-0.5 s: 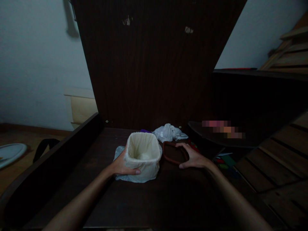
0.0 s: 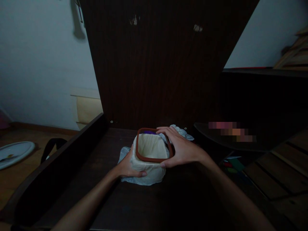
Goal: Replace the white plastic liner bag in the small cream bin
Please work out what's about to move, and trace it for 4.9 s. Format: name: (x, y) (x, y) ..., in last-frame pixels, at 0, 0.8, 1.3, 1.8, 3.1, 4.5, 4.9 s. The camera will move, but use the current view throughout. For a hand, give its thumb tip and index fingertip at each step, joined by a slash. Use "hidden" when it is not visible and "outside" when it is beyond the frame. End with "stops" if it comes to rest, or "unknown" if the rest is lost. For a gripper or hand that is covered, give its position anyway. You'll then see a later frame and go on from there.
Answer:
small cream bin: (150, 160) (149, 161) (149, 161) (147, 166) (150, 162) stops
brown bin rim ring: (154, 145) (150, 149) stops
left hand: (147, 175)/(146, 149) (146, 175)/(141, 142) (146, 175)/(140, 141) (148, 174)/(141, 138) (133, 179)/(135, 140) (133, 148)/(131, 131) (130, 184)/(128, 149)
right hand: (161, 167)/(155, 136) (157, 170)/(151, 139) (158, 172)/(151, 133) (135, 168)/(136, 132) (150, 135)/(143, 127) (166, 146)/(161, 131) (165, 182)/(162, 153)

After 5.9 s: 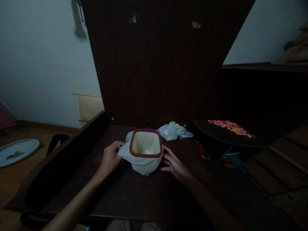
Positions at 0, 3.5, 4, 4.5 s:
small cream bin: (146, 155) hidden (134, 154) (125, 145)
white plastic liner bag: (142, 159) hidden (134, 161) (125, 150)
brown bin rim ring: (146, 144) hidden (134, 145) (125, 135)
left hand: (128, 150)/(128, 148) (126, 148)/(128, 137) (136, 169)/(134, 143) (128, 156)/(126, 140)

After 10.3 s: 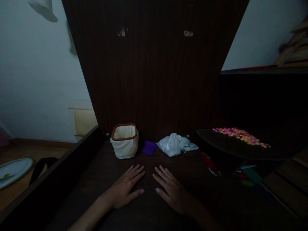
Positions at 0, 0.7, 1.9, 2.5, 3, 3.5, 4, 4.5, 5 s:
small cream bin: (125, 142) (125, 142) (125, 142) (125, 142) (127, 143) (126, 145) (137, 174) (147, 186) (144, 186)
white plastic liner bag: (125, 146) (125, 146) (125, 146) (125, 146) (127, 147) (126, 148) (139, 177) (149, 192) (145, 195)
brown bin rim ring: (124, 132) (124, 132) (124, 132) (124, 132) (126, 132) (125, 132) (135, 153) (147, 165) (146, 165)

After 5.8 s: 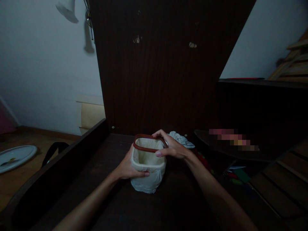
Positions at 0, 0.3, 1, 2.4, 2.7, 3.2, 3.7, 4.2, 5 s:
white plastic liner bag: (148, 172) (148, 172) (147, 169) (144, 160) (143, 160) (144, 154) (151, 151) (151, 149) (153, 144)
brown bin rim ring: (150, 143) (167, 141) (187, 178) (183, 177) stops
left hand: (149, 174)/(142, 141) (148, 175)/(140, 139) (128, 184)/(124, 143) (125, 168)/(122, 149) (123, 160)/(127, 149) (126, 154)/(134, 149) (133, 145)/(134, 143) (135, 140)/(134, 140) (139, 127)/(137, 128)
right hand: (154, 155)/(154, 137) (173, 159)/(169, 131) (194, 204)/(182, 166) (163, 176)/(171, 152) (157, 178)/(156, 164) (170, 167)/(169, 151) (170, 169)/(173, 150) (173, 164)/(165, 148) (172, 134)/(169, 137)

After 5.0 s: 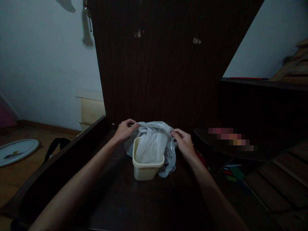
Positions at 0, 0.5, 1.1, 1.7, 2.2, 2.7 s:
white plastic liner bag: (152, 142) (152, 144) (149, 140) (133, 114) (146, 120) (123, 112)
left hand: (138, 125)/(137, 126) (136, 133)/(130, 132) (148, 157)/(149, 129) (128, 110)/(128, 113) (145, 126)/(137, 103) (126, 111)/(125, 112)
right hand: (171, 133)/(169, 136) (168, 138)/(167, 134) (154, 134)/(155, 128) (147, 121)/(150, 107) (147, 113)/(148, 110) (143, 110)/(138, 109)

